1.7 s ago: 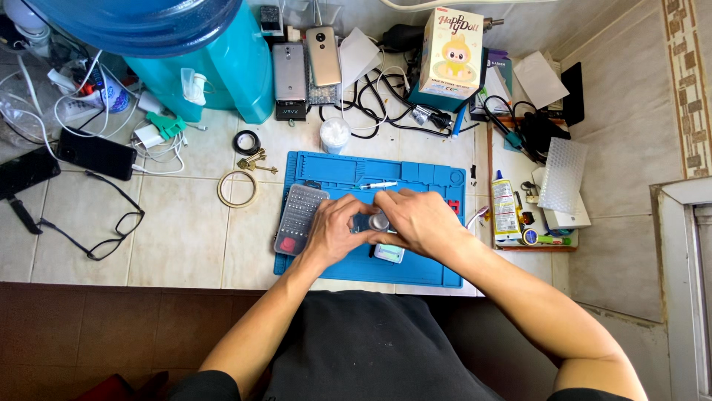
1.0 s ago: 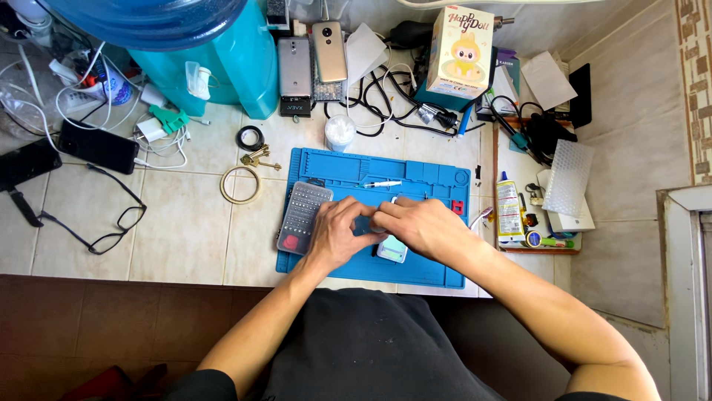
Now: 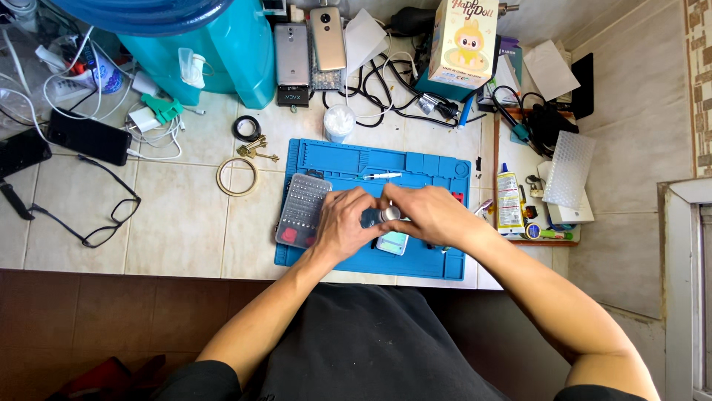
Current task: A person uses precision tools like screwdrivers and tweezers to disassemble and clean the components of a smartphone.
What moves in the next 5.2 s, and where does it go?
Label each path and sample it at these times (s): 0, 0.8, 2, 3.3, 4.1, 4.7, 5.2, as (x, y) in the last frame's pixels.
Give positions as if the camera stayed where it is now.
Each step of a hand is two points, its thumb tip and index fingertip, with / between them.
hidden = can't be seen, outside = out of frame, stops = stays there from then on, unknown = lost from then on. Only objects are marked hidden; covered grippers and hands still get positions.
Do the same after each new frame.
clear plastic bottle with white cap: (378, 215) (375, 215) (374, 213) (380, 200) (387, 128) stops
left hand: (395, 227)/(378, 210) (387, 220)/(378, 206) (388, 230)/(376, 214) (390, 201)/(379, 196) (364, 202)/(366, 202) (353, 241)/(353, 234) (374, 249)/(369, 238)
right hand: (386, 226)/(391, 211) (376, 214)/(390, 207) (382, 213)/(403, 208) (370, 195)/(391, 197) (394, 119)/(401, 106) (386, 241)/(403, 253) (412, 255)/(419, 255)

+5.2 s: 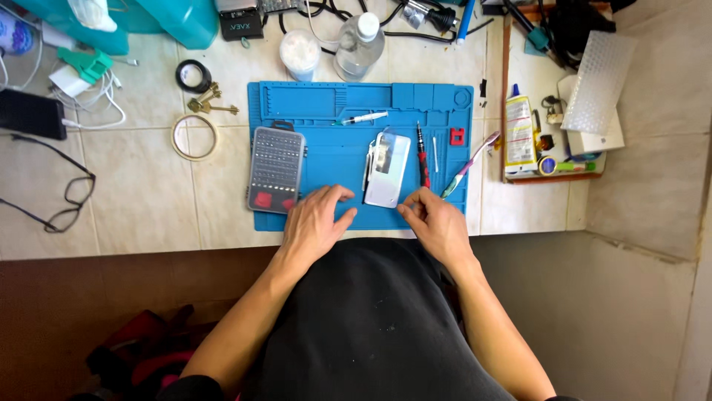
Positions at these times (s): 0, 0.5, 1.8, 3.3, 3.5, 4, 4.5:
small syringe with needle: (366, 117) (366, 117) (463, 141) (453, 139) (450, 132) (457, 154) (477, 126)
thin translucent plastic pry card: hidden hidden hidden (366, 166) (364, 164) (367, 159) (369, 150)
left hand: (355, 209)/(350, 196) (357, 154)/(356, 127) (394, 171)/(387, 134) (372, 181)/(367, 157) (367, 177)/(365, 155) (366, 161)/(359, 159) (372, 157)/(364, 168)
right hand: (400, 210)/(409, 209) (420, 195)/(424, 185) (466, 147)/(473, 144) (477, 161)/(464, 145) (472, 163)/(458, 135) (467, 188)/(461, 153) (470, 145)/(482, 135)

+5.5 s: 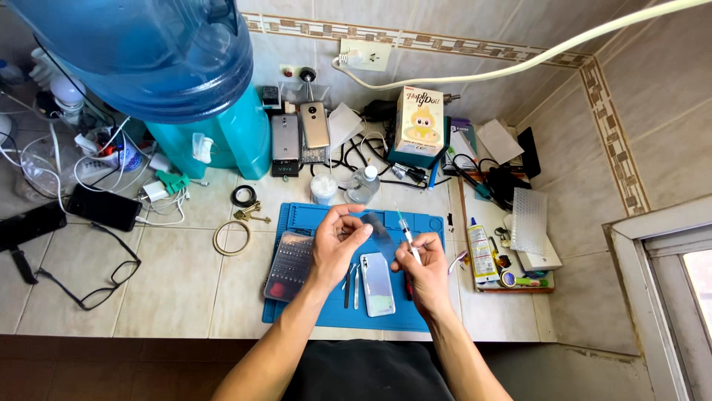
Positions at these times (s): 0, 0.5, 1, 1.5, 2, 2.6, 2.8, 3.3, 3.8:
small syringe with needle: (409, 239) (412, 236) (420, 227) (424, 225) (404, 235) (421, 225) (428, 224) (427, 226) (411, 239)
thin translucent plastic pry card: (377, 231) (375, 228) (387, 238) (386, 237) (387, 253) (400, 241) (404, 232) (397, 240) (390, 247)
left hand: (370, 228)/(360, 207) (385, 239)/(365, 209) (381, 238)/(380, 249) (368, 236)/(368, 230) (375, 237)/(379, 212) (398, 264)/(393, 255) (395, 258)/(392, 254) (379, 254)/(383, 225) (386, 240)/(384, 241)
right hand: (398, 250)/(417, 243) (401, 247)/(419, 238) (407, 236)/(425, 228) (411, 234)/(427, 227) (393, 247)/(408, 240) (407, 231)/(426, 231) (412, 228)/(433, 230) (411, 231)/(432, 228) (399, 245)/(413, 238)

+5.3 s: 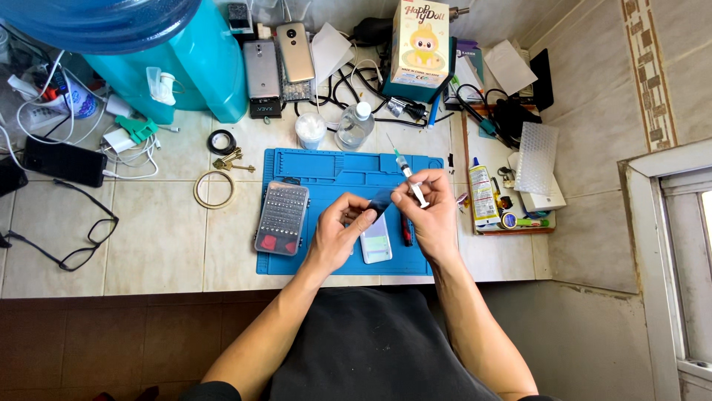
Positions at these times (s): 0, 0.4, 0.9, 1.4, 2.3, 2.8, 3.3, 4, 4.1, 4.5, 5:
small syringe with needle: (411, 179) (406, 193) (395, 194) (407, 180) (425, 192) (421, 192) (421, 192) (424, 193) (425, 192) (421, 188) (417, 184)
thin translucent plastic pry card: (380, 204) (373, 225) (366, 192) (381, 216) (372, 186) (370, 184) (369, 184) (366, 182) (367, 182) (366, 182) (376, 194)
left hand: (375, 213)/(371, 207) (379, 208)/(375, 212) (359, 186)/(351, 184) (382, 215)/(380, 208) (365, 188)/(363, 197) (363, 186)/(362, 194) (361, 186)/(361, 193) (361, 182)/(362, 191) (362, 182)/(362, 191) (362, 182)/(362, 191) (371, 194)/(366, 203)
right hand: (392, 194)/(412, 179) (397, 200)/(411, 187) (383, 209)/(399, 191) (391, 193)/(407, 177) (461, 206)/(429, 184) (458, 204)/(426, 186) (455, 202)/(424, 186) (457, 205)/(425, 187) (457, 205)/(425, 188) (454, 201)/(423, 185) (414, 195)/(417, 184)

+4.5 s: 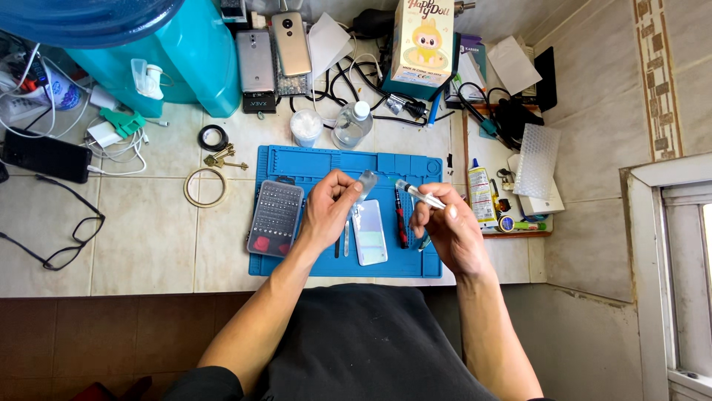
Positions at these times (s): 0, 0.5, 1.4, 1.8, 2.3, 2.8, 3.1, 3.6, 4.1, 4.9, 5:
small syringe with needle: (421, 195) (417, 189) (409, 193) (428, 189) (431, 194) (432, 195) (430, 198) (431, 198) stops
thin translucent plastic pry card: (364, 185) (373, 199) (378, 200) (356, 183) (353, 187) stops
left hand: (359, 186)/(359, 194) (369, 198)/(363, 207) (368, 201)/(371, 202) (350, 186)/(350, 186) stops
right hand: (454, 210)/(422, 191) (413, 201)/(416, 188) (401, 200)/(412, 192) (462, 204)/(431, 187) (478, 194)/(436, 188) (478, 191)/(438, 190) (477, 189)/(437, 192) (479, 186)/(438, 186) (480, 185)/(441, 186) stops

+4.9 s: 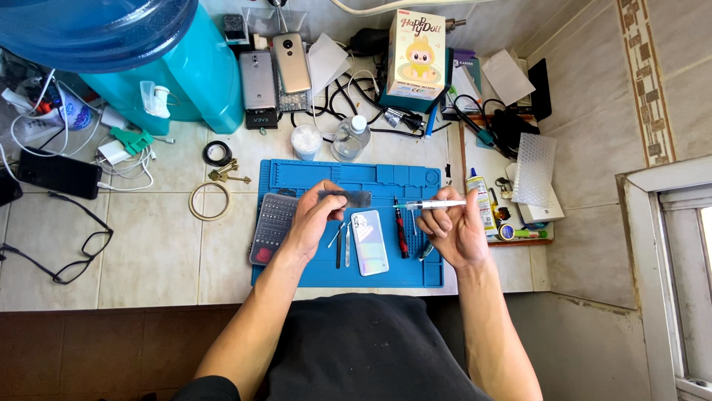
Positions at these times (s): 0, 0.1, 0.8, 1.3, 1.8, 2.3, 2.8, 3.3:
small syringe with needle: (433, 204) (431, 203) (434, 198) (430, 193) (399, 206) (388, 205) stops
thin translucent plastic pry card: (349, 198) (351, 199) (351, 202) (350, 200) (352, 228) (373, 229) (395, 237) (381, 245)
left hand: (344, 198)/(346, 199) (344, 198)/(346, 199) (346, 200)/(348, 201) (343, 203)/(344, 199) (348, 222)/(343, 234) (369, 221)/(361, 236) (368, 265)/(359, 244) (365, 257)/(354, 241)
right hand: (478, 190)/(441, 193) (476, 190)/(439, 193) (479, 188)/(443, 189) (468, 190)/(434, 188) (392, 229)/(392, 213) (373, 232)/(370, 231) (389, 235)/(390, 247) (381, 241)/(382, 247)

